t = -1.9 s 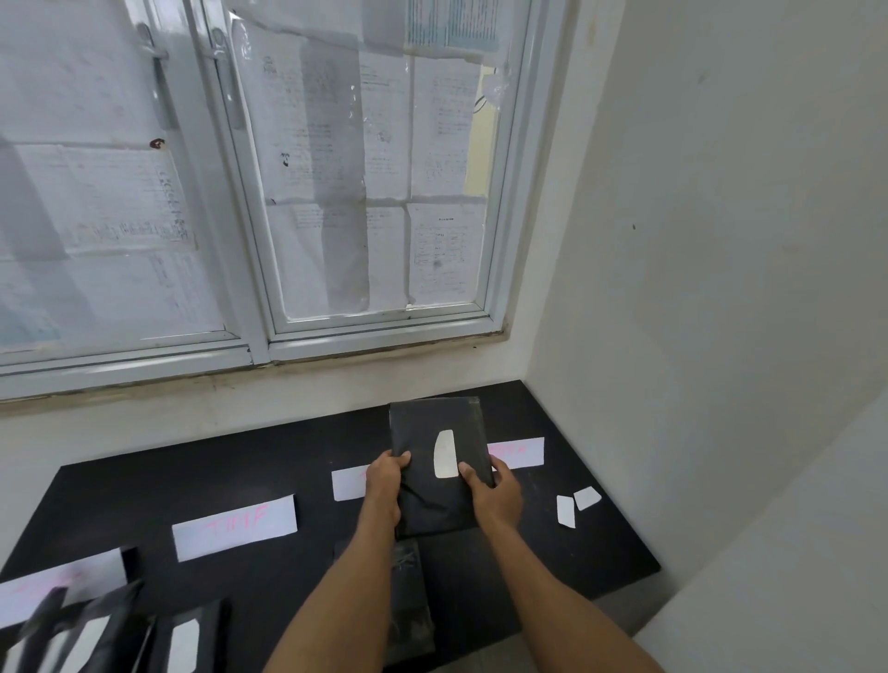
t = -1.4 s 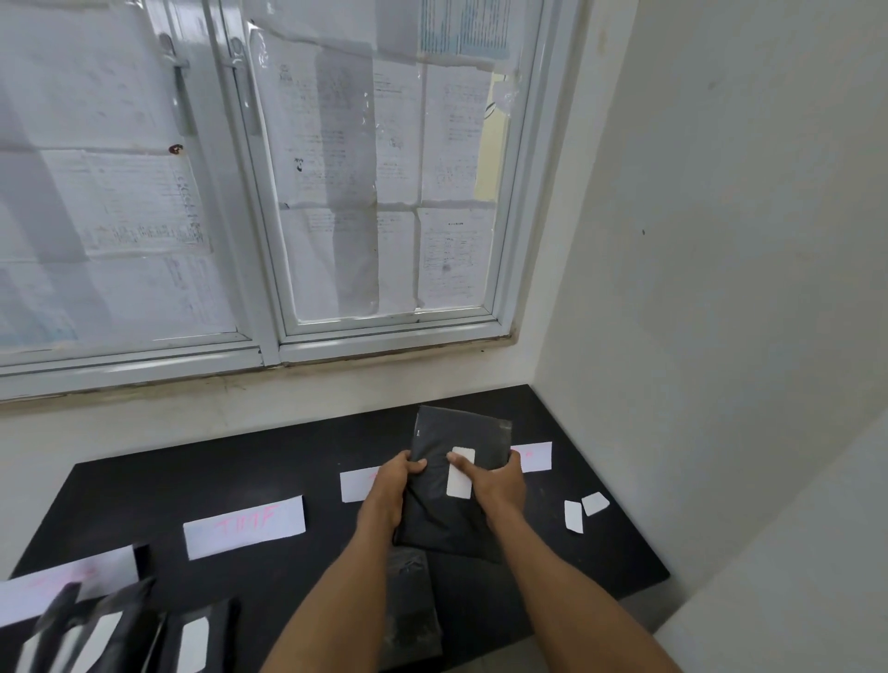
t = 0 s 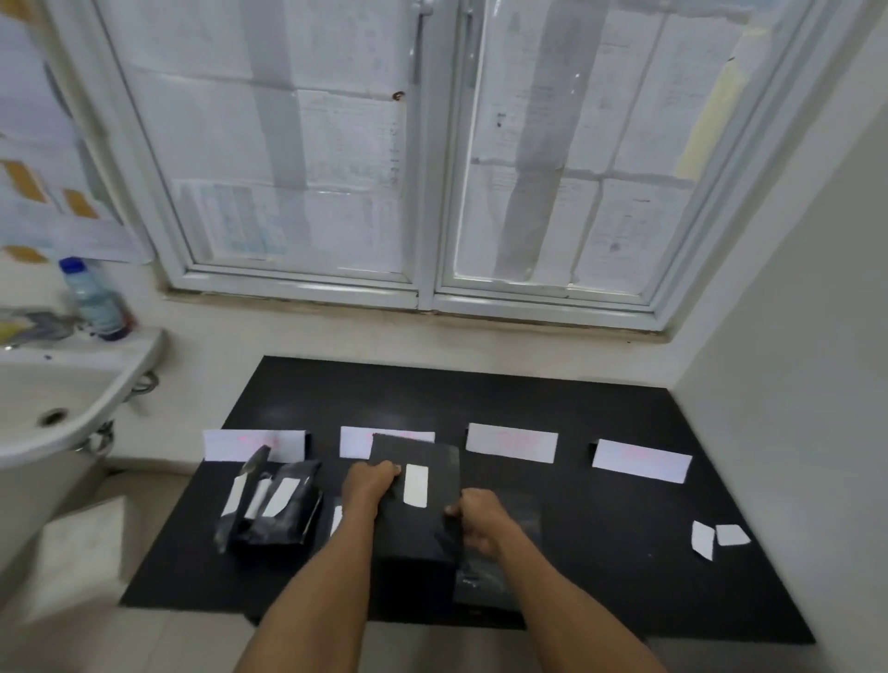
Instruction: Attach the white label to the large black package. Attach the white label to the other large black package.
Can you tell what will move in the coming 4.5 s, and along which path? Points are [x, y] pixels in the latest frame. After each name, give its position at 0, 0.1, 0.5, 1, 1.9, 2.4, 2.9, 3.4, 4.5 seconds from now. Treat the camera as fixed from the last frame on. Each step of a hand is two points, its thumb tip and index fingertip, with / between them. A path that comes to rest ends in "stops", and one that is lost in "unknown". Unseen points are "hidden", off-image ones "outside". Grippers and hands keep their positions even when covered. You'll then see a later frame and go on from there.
large black package: [413, 500] [390, 523] [356, 553] [357, 531] stops
large glossy black package: [499, 555] [499, 555] [499, 555] [499, 555] [500, 553] [582, 512] [637, 486] [626, 480] [594, 452]
white label: [416, 486] [390, 509] [355, 540] stops
white label: [703, 540] [703, 540] [703, 540] [703, 540] [703, 540] [703, 540] [703, 540] [706, 538] [642, 427]
left hand: [397, 469]/[385, 476] [376, 497]/[364, 503] [357, 533]/[341, 533] [388, 508]/[370, 511] [531, 528]/[502, 546] [592, 478]/[574, 484] [642, 453]/[642, 459] [636, 447]/[636, 456] [598, 427]/[597, 432]
right hand: [452, 514]/[445, 507] [431, 537]/[415, 526] [388, 560]/[381, 538] [405, 531]/[405, 520] [550, 562]/[547, 568] [640, 543]/[629, 535] [720, 555]/[718, 554] [710, 549]/[712, 561] [648, 432]/[653, 432]

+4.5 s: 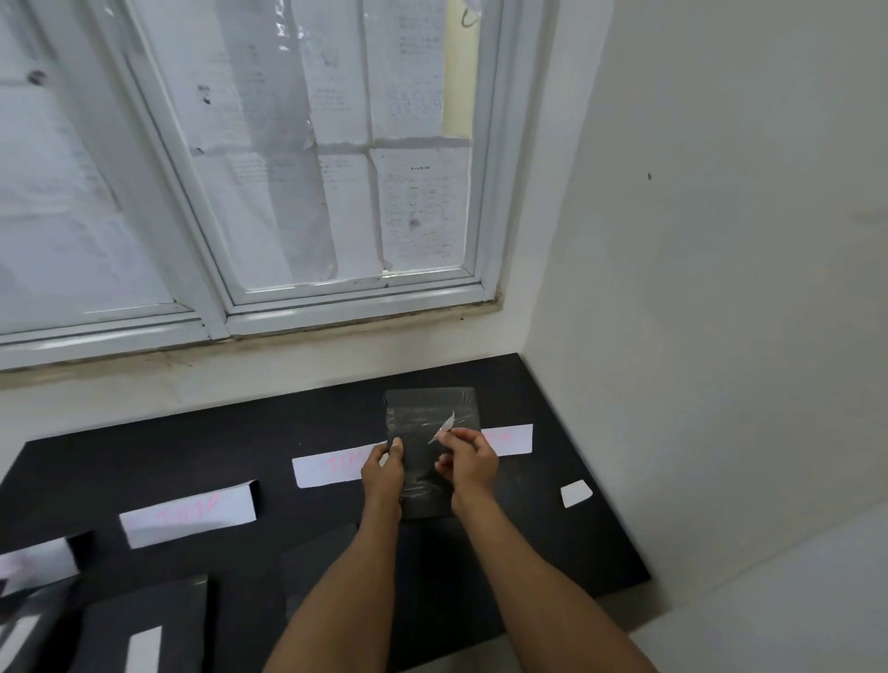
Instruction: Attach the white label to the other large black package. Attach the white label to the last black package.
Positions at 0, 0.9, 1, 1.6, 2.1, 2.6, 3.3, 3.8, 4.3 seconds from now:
large glossy black package: [431, 452] [384, 468] [380, 468] [392, 478] [356, 469] [349, 490] [184, 626] [164, 664] [142, 653]
white label: [444, 427] [380, 448] [375, 449] [384, 455] [343, 451] [336, 468] [151, 613] [126, 655] [127, 649]
left hand: [397, 442]/[402, 445] [330, 464]/[338, 470] [326, 465]/[335, 468] [336, 468]/[347, 472] [328, 476]/[309, 471] [309, 469]/[307, 483] [114, 621]/[91, 635] [91, 632]/[85, 651] [171, 584]/[110, 594]
right hand: [439, 438]/[446, 436] [380, 467]/[394, 474] [376, 467]/[393, 478] [381, 429]/[443, 423] [331, 501]/[393, 428] [331, 439]/[389, 463] [147, 617]/[166, 613] [114, 653]/[132, 647] [197, 604]/[217, 590]

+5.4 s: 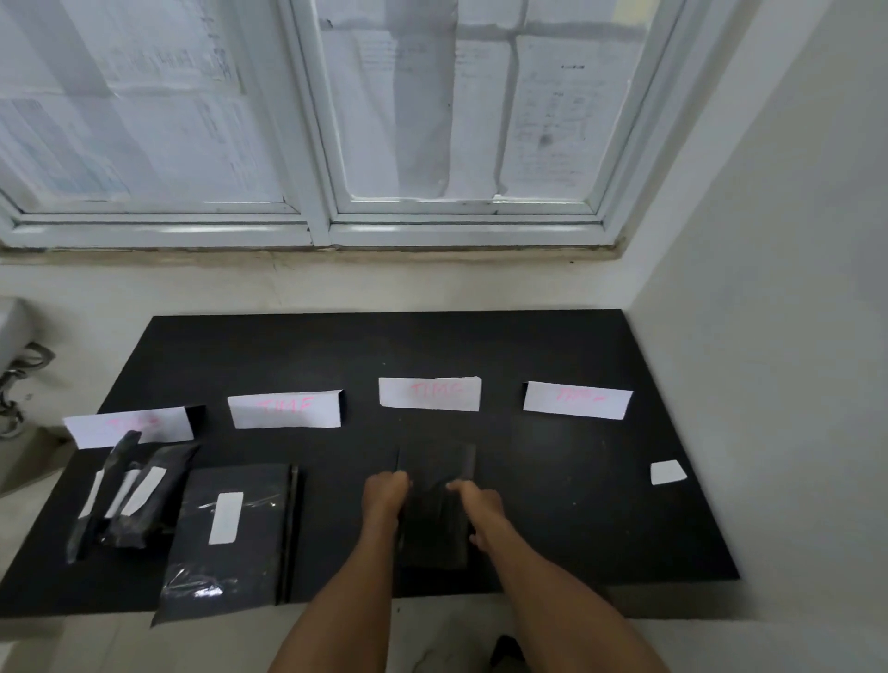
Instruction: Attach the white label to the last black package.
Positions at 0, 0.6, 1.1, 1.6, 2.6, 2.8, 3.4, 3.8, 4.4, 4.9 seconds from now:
medium black package: [434, 505] [563, 456] [581, 452] [574, 443] [424, 426] [401, 442] [348, 454] [349, 443] [350, 452] [410, 416]
white label: [667, 472] [667, 472] [668, 469] [619, 400] [422, 420] [397, 433] [343, 447] [343, 436] [350, 444] [408, 406]
left hand: [405, 486]/[412, 487] [558, 436]/[557, 430] [581, 432]/[579, 429] [570, 425]/[570, 429] [388, 419]/[402, 420] [386, 460]/[377, 431] [334, 468]/[325, 428] [318, 448]/[321, 420] [325, 465]/[325, 409] [383, 423]/[374, 372]
right hand: [450, 488]/[455, 500] [647, 468]/[647, 457] [645, 479]/[652, 470] [642, 425]/[640, 414] [409, 504]/[410, 472] [408, 435]/[472, 396] [335, 427]/[405, 381] [326, 456]/[398, 387] [368, 412]/[388, 417] [430, 389]/[456, 390]

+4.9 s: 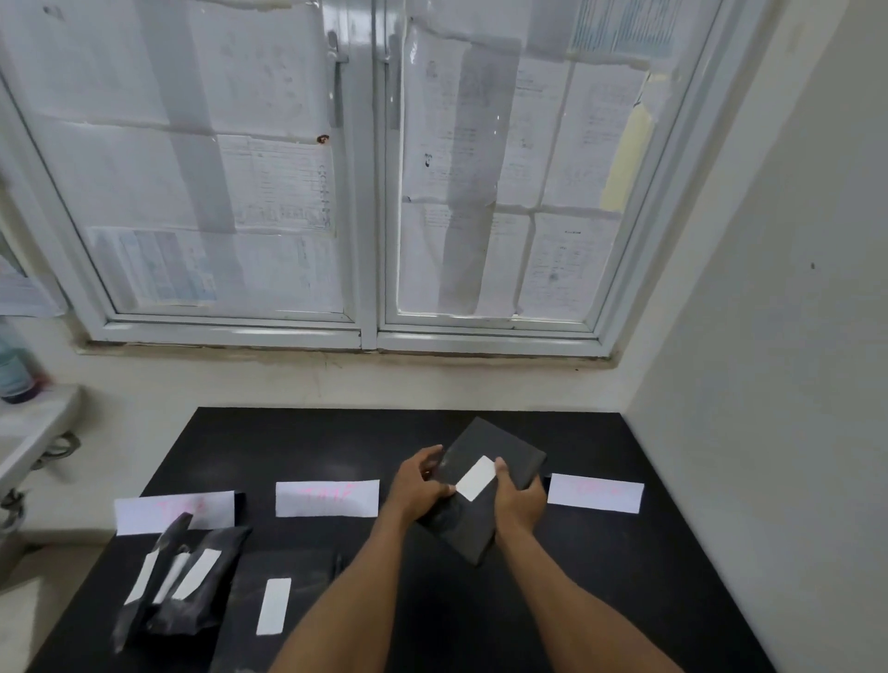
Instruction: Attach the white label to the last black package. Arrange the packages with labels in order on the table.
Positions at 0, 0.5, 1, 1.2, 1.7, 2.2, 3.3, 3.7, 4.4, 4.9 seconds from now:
large glossy black package: [271, 611] [271, 611] hidden hidden hidden hidden [289, 635] [296, 621] [397, 465] [392, 396]
medium black package: [477, 487] [543, 428] [576, 416] [577, 424] [575, 451] stops
white label: [273, 606] hidden hidden hidden hidden hidden [277, 609] [288, 595] [407, 443] [407, 385]
white label: [476, 477] [545, 421] [579, 409] [580, 418] [577, 445] stops
left hand: [454, 492]/[442, 450] [536, 409]/[472, 389] [570, 387]/[523, 363] [567, 399]/[540, 362] [565, 419]/[536, 392] [569, 425]/[539, 405] [253, 588]/[205, 602] [256, 570]/[246, 583] [402, 406]/[402, 410] [401, 379]/[342, 358]
right hand: [495, 462]/[511, 466] [561, 396]/[590, 416] [615, 391]/[629, 406] [616, 411]/[634, 414] [619, 448]/[620, 450] [610, 444]/[614, 451] [312, 568]/[326, 578] [315, 564]/[334, 569] [427, 421]/[438, 426] [433, 376]/[430, 384]

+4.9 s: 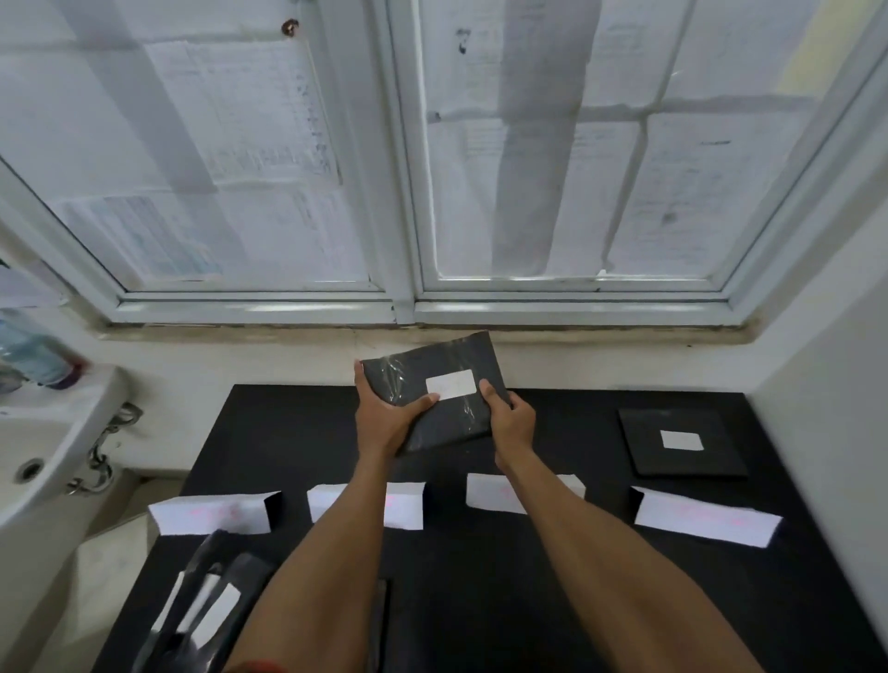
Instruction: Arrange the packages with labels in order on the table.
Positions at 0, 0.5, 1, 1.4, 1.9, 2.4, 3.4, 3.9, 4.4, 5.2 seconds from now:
large black package: hidden [359, 644] [359, 644] [359, 644] [359, 644] [359, 644] hidden hidden hidden [334, 652]
large glossy black package: [434, 393] [372, 406] [380, 437] [303, 428] [268, 432] stops
white label: hidden [338, 646] [338, 646] [338, 646] [338, 646] [338, 646] hidden hidden hidden [319, 651]
white label: [451, 384] [387, 398] [390, 430] [310, 424] [273, 429] stops
small black labeled package: [222, 613] [222, 613] [222, 613] [222, 613] [222, 613] [226, 618] [509, 434] [530, 422] stops
left hand: [436, 396]/[361, 362] [343, 402]/[306, 382] [335, 412]/[336, 412] [261, 396]/[259, 407] [230, 406]/[219, 417] [177, 504]/[163, 498] [482, 437]/[476, 443] [506, 428]/[504, 422] [441, 430]/[434, 415] [252, 637]/[259, 628]
right hand: [482, 386]/[479, 394] [400, 405]/[404, 406] [379, 434]/[398, 441] [301, 419]/[315, 429] [262, 440]/[280, 432] [210, 619]/[255, 582] [534, 456]/[538, 450] [548, 425]/[557, 419] [482, 435]/[495, 418] [313, 637]/[375, 623]

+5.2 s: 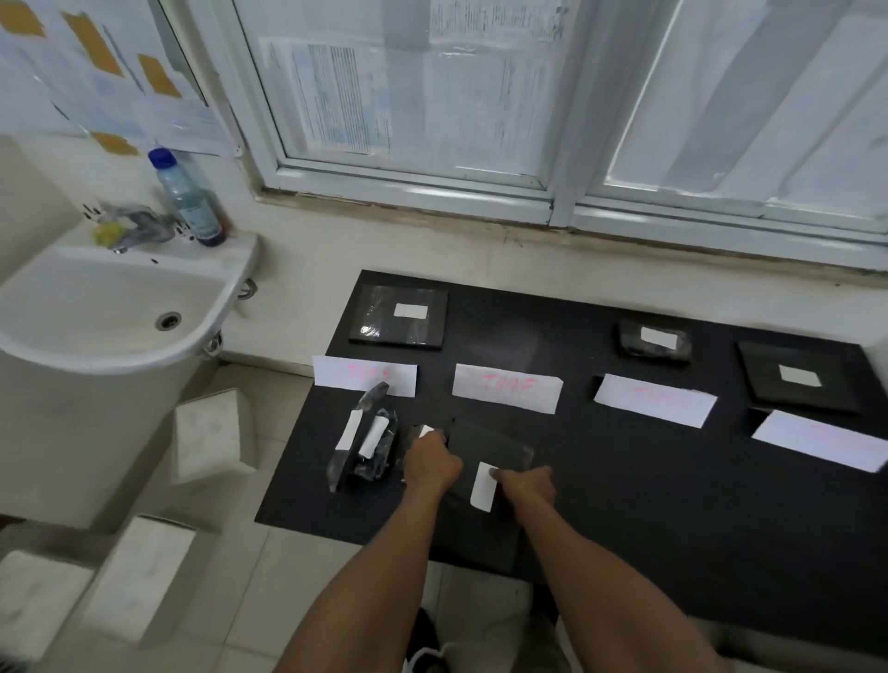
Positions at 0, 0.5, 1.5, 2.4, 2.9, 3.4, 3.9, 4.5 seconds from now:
large black package: [483, 495] [487, 500] [497, 328] [499, 324] stops
white label: [484, 487] [484, 486] [497, 318] stops
small black labeled package: hidden hidden hidden [467, 454] [465, 469] [474, 471] [530, 398] [650, 356]
left hand: [448, 459]/[448, 455] [478, 460]/[463, 444] [474, 319]/[445, 326] [470, 322]/[467, 319] [447, 465]/[440, 470] [463, 440]/[444, 430] [505, 389]/[497, 367] [629, 330]/[616, 349]
right hand: [490, 471]/[535, 473] [498, 461]/[520, 473] [526, 330]/[557, 331] [533, 324]/[537, 314] [455, 467]/[493, 456] [477, 451]/[487, 446] [536, 404]/[550, 415] [658, 353]/[682, 353]

